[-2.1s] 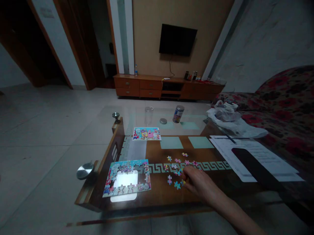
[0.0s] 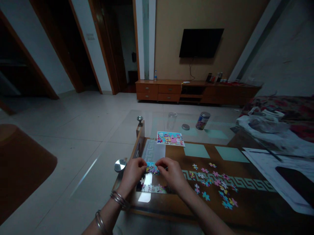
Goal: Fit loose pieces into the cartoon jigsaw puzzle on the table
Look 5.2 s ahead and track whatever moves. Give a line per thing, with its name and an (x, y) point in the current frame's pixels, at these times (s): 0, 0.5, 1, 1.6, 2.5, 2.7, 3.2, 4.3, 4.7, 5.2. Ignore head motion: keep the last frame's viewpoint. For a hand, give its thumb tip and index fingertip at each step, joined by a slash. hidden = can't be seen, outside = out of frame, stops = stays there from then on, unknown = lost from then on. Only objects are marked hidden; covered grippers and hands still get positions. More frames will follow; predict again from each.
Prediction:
yellow and blue jigsaw piece: (156, 166) (155, 167) (156, 166) (155, 165) (154, 167) (154, 167) (156, 169) (155, 166) (156, 165) (178, 164)
left hand: (145, 167)/(146, 168) (145, 168)/(147, 169) (145, 168)/(147, 169) (148, 165)/(149, 165) (153, 166)/(151, 165) (155, 168)/(153, 163) (159, 171)/(155, 167) (157, 164)/(154, 168) (158, 165)/(154, 170) (158, 168)/(154, 171)
right hand: (161, 168)/(155, 167) (161, 168)/(155, 168) (161, 168)/(155, 168) (160, 168)/(154, 164) (157, 167)/(155, 169) (158, 166)/(155, 168) (159, 165)/(156, 165) (160, 164)/(156, 165) (159, 165)/(155, 164) (181, 162)/(179, 162)

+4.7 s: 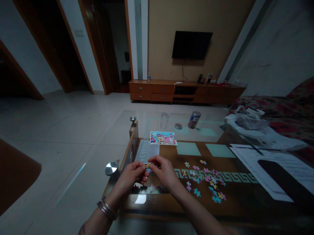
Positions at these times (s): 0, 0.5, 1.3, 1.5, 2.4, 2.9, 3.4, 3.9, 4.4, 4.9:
yellow and blue jigsaw piece: (148, 165) (170, 162) (176, 166) stops
multicolored jigsaw piece: hidden hidden hidden hidden hidden hidden (217, 178) (211, 177) (205, 173) (153, 167)
left hand: (149, 165)/(146, 170) (149, 168)/(145, 172) (151, 169)/(147, 173) (151, 169)/(147, 173) (148, 169)/(144, 170) (145, 166)/(142, 167) (146, 167)/(143, 167) (147, 168)/(144, 169) (145, 162)/(141, 165) (138, 167)/(138, 165)
right hand: (151, 165)/(147, 164) (173, 161)/(171, 161) (193, 165)/(189, 163) (190, 166)/(187, 163) (227, 180)/(221, 178) (230, 199)/(223, 195) (225, 193)/(221, 189) (218, 187)/(213, 184) (210, 180)/(208, 180) (157, 171)/(151, 169)

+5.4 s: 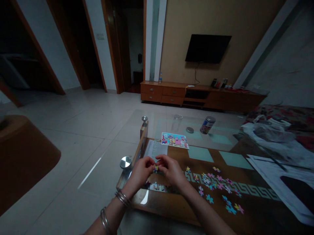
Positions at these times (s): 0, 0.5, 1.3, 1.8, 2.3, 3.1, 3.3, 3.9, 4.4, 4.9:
left hand: (155, 167)/(155, 166) (150, 163)/(151, 161) (153, 162)/(153, 161) (154, 161)/(154, 160) (155, 162)/(155, 159) (154, 160)/(155, 155) (153, 159)/(154, 156) (145, 160)/(149, 156) (146, 160)/(150, 157) (145, 166)/(149, 164)
right hand: (160, 168)/(155, 160) (162, 165)/(160, 163) (159, 164)/(159, 166) (159, 165)/(160, 166) (157, 165)/(156, 164) (159, 164)/(159, 165) (160, 165)/(160, 166) (157, 168)/(157, 170) (155, 169)/(156, 170) (160, 166)/(158, 165)

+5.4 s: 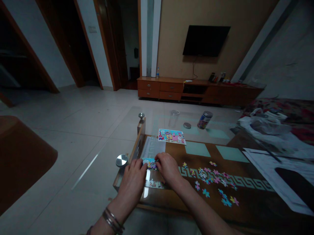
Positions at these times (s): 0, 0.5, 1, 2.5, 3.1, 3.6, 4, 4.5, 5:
left hand: (143, 172)/(147, 167) (145, 173)/(146, 165) (145, 177)/(148, 164) stops

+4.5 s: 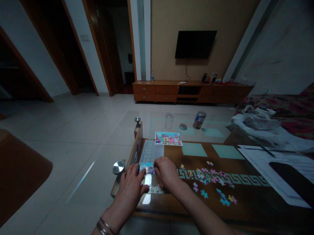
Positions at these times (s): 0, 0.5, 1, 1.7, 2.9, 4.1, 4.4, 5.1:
left hand: (143, 184)/(146, 171) (143, 184)/(145, 170) (143, 183)/(145, 170) (143, 183)/(145, 171) (147, 185)/(148, 168) (119, 158)/(122, 157) (124, 160)/(123, 162) (131, 158)/(128, 156)
right hand: (158, 167)/(155, 167) (158, 167)/(155, 167) (158, 168)/(155, 168) (158, 167)/(155, 168) (157, 167)/(155, 168) (181, 162)/(177, 163) (196, 169)/(192, 171) (199, 173)/(193, 174)

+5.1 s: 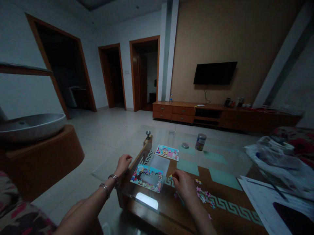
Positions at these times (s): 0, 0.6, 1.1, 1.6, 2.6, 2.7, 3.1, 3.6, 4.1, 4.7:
left hand: (133, 158)/(132, 157) (134, 163)/(136, 161) (134, 165)/(137, 162) (137, 169)/(140, 166) stops
right hand: (176, 178)/(172, 178) (165, 173)/(162, 175) (156, 169)/(154, 170) (147, 169)/(144, 170) (149, 169)/(146, 169) (148, 169)/(146, 169) (145, 170)/(143, 169) (145, 168)/(142, 168) (146, 168)/(143, 171) (144, 169)/(143, 171)

